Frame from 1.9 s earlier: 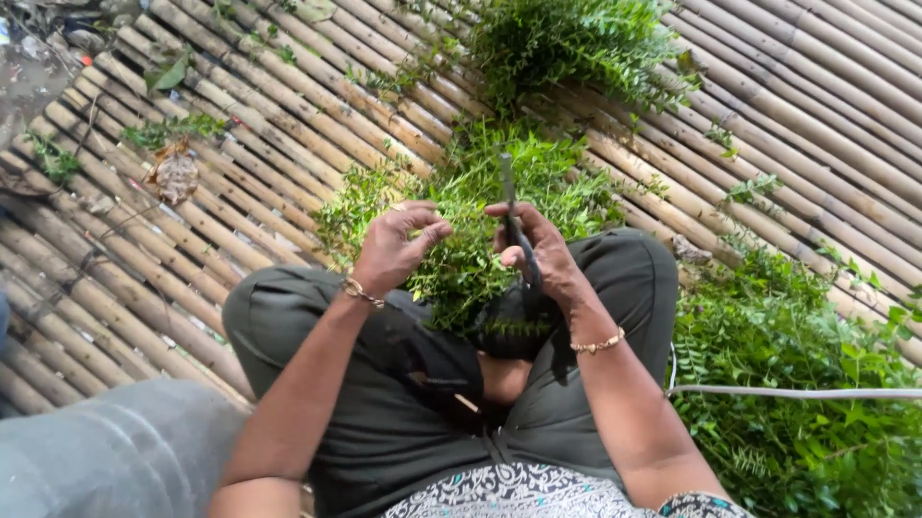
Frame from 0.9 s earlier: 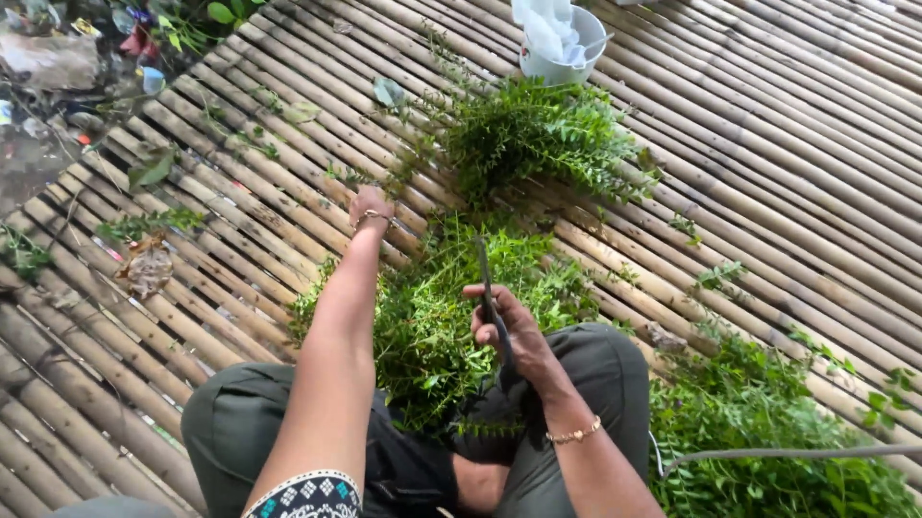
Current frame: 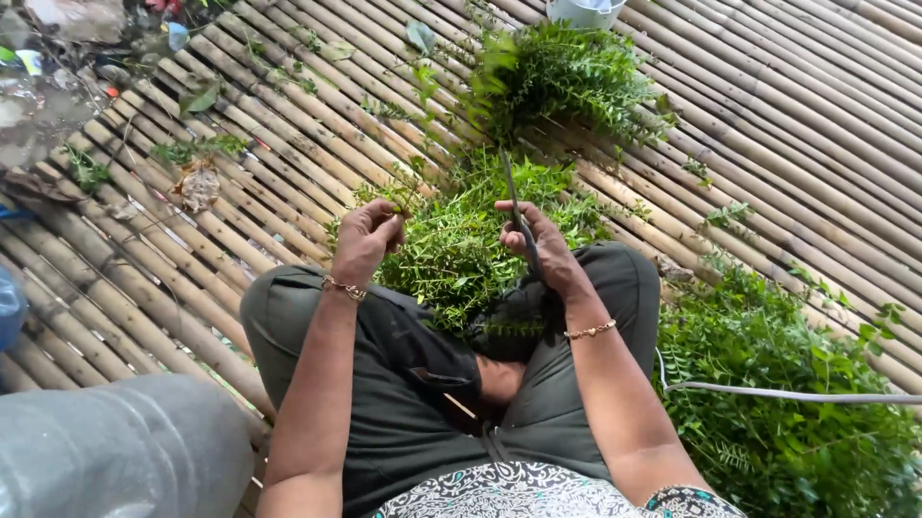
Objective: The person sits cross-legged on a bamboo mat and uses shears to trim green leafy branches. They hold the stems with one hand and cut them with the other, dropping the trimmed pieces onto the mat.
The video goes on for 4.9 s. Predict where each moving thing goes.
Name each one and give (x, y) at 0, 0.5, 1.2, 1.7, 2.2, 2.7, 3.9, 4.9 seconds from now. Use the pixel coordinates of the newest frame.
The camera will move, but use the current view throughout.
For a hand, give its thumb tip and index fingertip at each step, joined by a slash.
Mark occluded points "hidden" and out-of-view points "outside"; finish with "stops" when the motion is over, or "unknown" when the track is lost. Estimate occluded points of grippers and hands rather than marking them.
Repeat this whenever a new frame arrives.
dark metal scissors: (520, 219) (520, 227) (521, 221) (517, 229) (488, 248) (490, 236) (538, 235) (529, 208)
green leafy sprig: (432, 127) (476, 167) (489, 179) (473, 176) (450, 151) (436, 152) hidden hidden
long green leafy sprig: hidden hidden hidden hidden hidden hidden (442, 57) (413, 103)
left hand: (400, 220)/(407, 219) (398, 229)/(408, 231) (396, 231)/(405, 232) (391, 229)/(399, 232) (428, 228)/(437, 230) (431, 222)/(437, 225) (385, 81)/(382, 68) (369, 188)/(370, 180)
right hand: (503, 235)/(498, 205) (502, 243)/(496, 205) (503, 241)/(500, 207) (499, 246)/(495, 220) (475, 271)/(467, 243) (476, 265)/(475, 243) (547, 212)/(513, 221) (514, 231)/(508, 193)

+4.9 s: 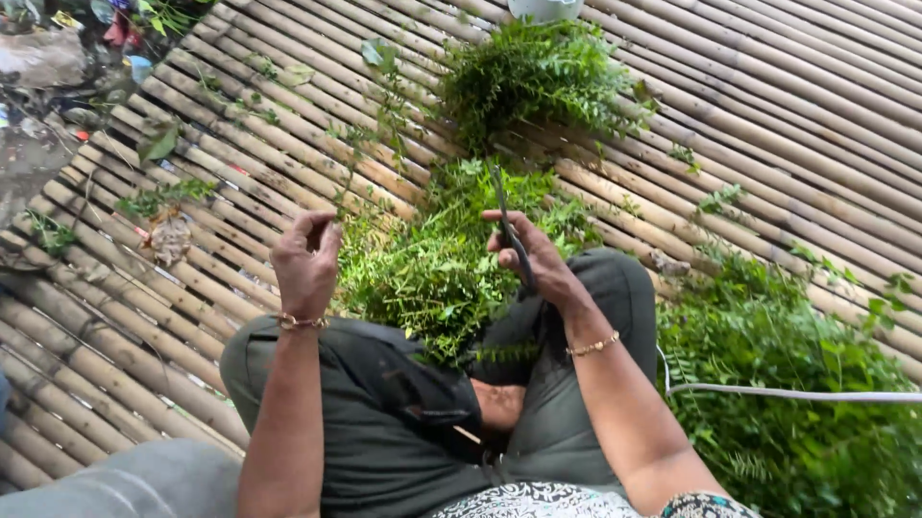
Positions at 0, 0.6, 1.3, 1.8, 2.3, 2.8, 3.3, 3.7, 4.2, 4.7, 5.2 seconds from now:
dark metal scissors: (509, 230) (514, 242) (485, 275) (483, 276) (508, 245) (506, 242) (505, 250) (483, 268) (480, 290) (511, 255) (508, 269)
long green leafy sprig: (372, 132) (460, 151) (431, 154) (478, 165) (476, 190) (456, 208) (465, 209) (418, 237) (428, 258) hidden hidden
thin green leafy sprig: (395, 103) (395, 103) (395, 103) (395, 103) (395, 103) (395, 103) (395, 103) (395, 103) (395, 103) (395, 103) (412, 65)
left hand: (337, 228)/(337, 220) (338, 265)/(342, 264) (351, 263)/(354, 262) (373, 263)/(377, 262) (358, 263)/(361, 262) (346, 266)/(350, 265) (355, 269)/(358, 268) (356, 264)/(359, 263) (405, 273)/(409, 272) (413, 244)/(409, 250) (409, 96)/(386, 97)
right hand: (494, 258)/(486, 214) (498, 266)/(489, 218) (468, 303)/(461, 259) (459, 305)/(454, 267) (493, 275)/(481, 227) (496, 277)/(484, 229) (492, 281)/(481, 237) (485, 315)/(463, 265) (462, 322)/(455, 281) (514, 299)/(483, 243) (496, 255)/(477, 250)

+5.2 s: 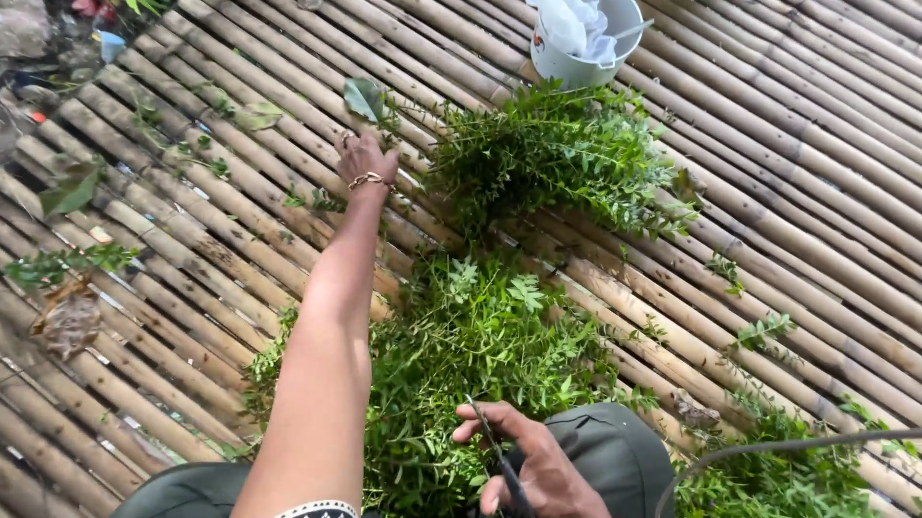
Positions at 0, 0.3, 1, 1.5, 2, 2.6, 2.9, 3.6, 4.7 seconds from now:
dark metal scissors: (498, 458) (543, 408) (511, 436) (514, 437) (535, 436) (489, 481) (489, 450) (437, 483) (527, 423)
bunch of green leafy branches: (555, 158) (555, 158) (555, 158) (555, 158) (555, 158) (555, 158) (555, 158) (555, 158) (578, 152)
thin green leafy sprig: (408, 115) (382, 92) (370, 456) (428, 428) (435, 408) (441, 461) (416, 481) (382, 493) hidden
left hand: (402, 148)/(374, 145) (386, 124)/(376, 116) (400, 451)/(377, 420) (457, 484)/(452, 467) (377, 448)/(380, 440) (316, 458)/(319, 463) (317, 451)/(317, 460) (373, 444)/(378, 439) (476, 227)/(540, 143)
right hand: (483, 440)/(461, 411) (524, 470)/(509, 390) (455, 489)/(477, 415) (454, 476)/(492, 395) (495, 471)/(516, 394) outside/(466, 428) (474, 505)/(462, 420) outside/(431, 464) (548, 390)/(506, 362)

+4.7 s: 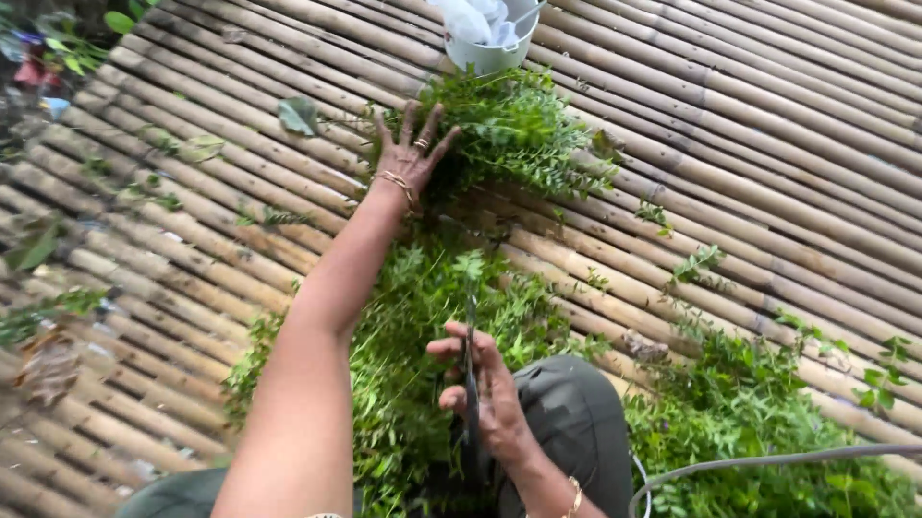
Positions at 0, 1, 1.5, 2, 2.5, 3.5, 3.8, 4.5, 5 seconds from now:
dark metal scissors: (471, 377) (438, 384) (444, 358) (440, 363) (451, 361) (443, 394) (412, 425) (425, 426) (417, 420)
bunch of green leafy branches: (497, 132) (355, 145) (353, 134) stops
green leafy sprig: hidden hidden hidden (316, 130) (265, 283) (249, 316) (277, 325) (367, 382) (375, 391)
left hand: (419, 218)/(458, 129) (304, 195)/(274, 169) (289, 173)/(300, 185) (262, 184)/(262, 180) (302, 390)/(290, 394) (250, 429)/(279, 418) (259, 425)/(284, 426) (297, 452)/(313, 462) (313, 440)/(324, 449)
right hand: (482, 343)/(447, 328) (407, 410)/(413, 340) (424, 386)/(425, 333) (404, 394)/(416, 328) (420, 400)/(425, 340) (421, 434)/(422, 361) (402, 475)/(390, 396) (401, 456)/(397, 400) (394, 471)/(400, 394)

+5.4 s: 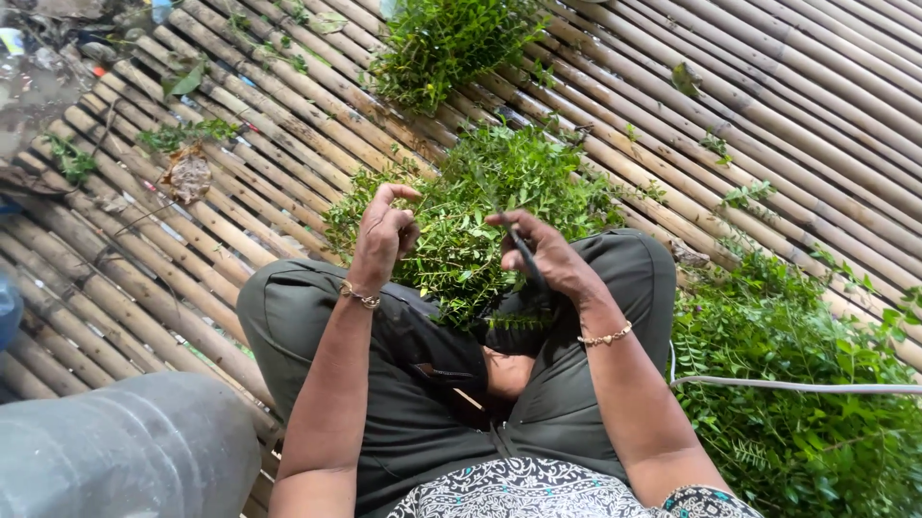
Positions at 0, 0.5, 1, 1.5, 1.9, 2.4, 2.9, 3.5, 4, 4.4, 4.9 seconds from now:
dark metal scissors: (517, 245) (501, 247) (556, 200) (538, 196) (536, 196) (538, 196) (555, 190) (546, 183) (548, 181) (537, 195) (573, 178)
forked green leafy branch: hidden hidden outside outside outside outside (486, 134) (495, 192) (532, 168) (519, 195) (424, 128)
left hand: (407, 215)/(418, 199) (443, 225)/(426, 177) (425, 56)/(428, 54) (414, 69)/(408, 66) (383, 42)/(392, 41) (366, 80)/(375, 79) (458, 222)/(472, 224) (455, 219)/(458, 224) (423, 211)/(431, 188) (459, 221)/(482, 209) (367, 189)/(375, 172)
right hand: (498, 266)/(491, 224) (483, 283)/(478, 247) (551, 231)/(524, 194) (530, 224)/(510, 189) (524, 227)/(510, 190) (524, 222)/(514, 187) (513, 216)/(537, 169) (554, 202)/(519, 184) (514, 219)/(521, 179) (549, 194)/(520, 190) (519, 212)/(542, 164)

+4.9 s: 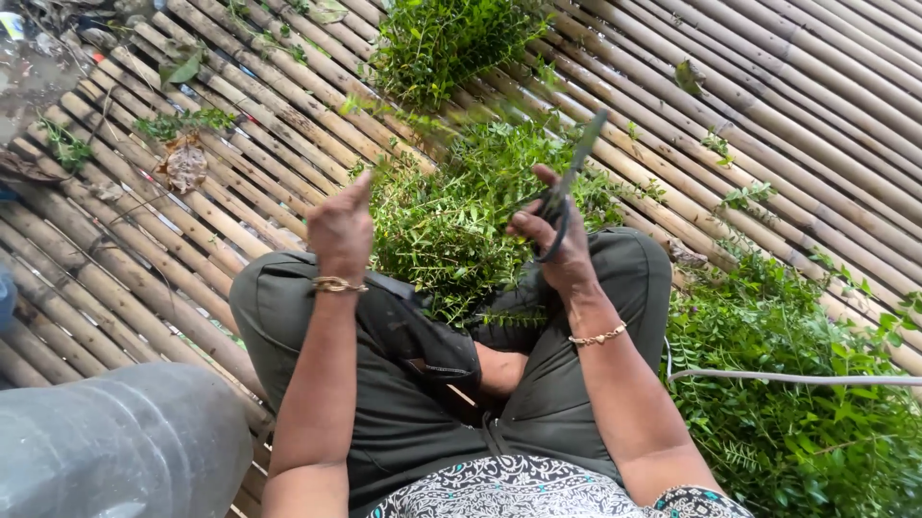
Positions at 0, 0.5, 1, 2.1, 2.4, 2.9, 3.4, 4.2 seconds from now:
dark metal scissors: (568, 184) (507, 202) (527, 212) (516, 242) (511, 228) (514, 233) (498, 263) (546, 175)
forked green leafy branch: (418, 129) (403, 101) (421, 102) (468, 188) (478, 190) (481, 196) (447, 223) hidden
left hand: (359, 191)/(368, 174) (340, 193)/(348, 178) (358, 208)/(371, 204) (379, 239)/(379, 248) (379, 239)/(380, 250) (382, 243)/(383, 251) (389, 229)/(397, 231) (509, 223)/(480, 221)
right hand: (512, 218)/(537, 169) (499, 243)/(514, 201) (505, 240)/(510, 191) (498, 274)/(492, 213) (497, 262)/(492, 223) (502, 274)/(491, 213) (480, 294)/(469, 245) (510, 176)/(551, 142)

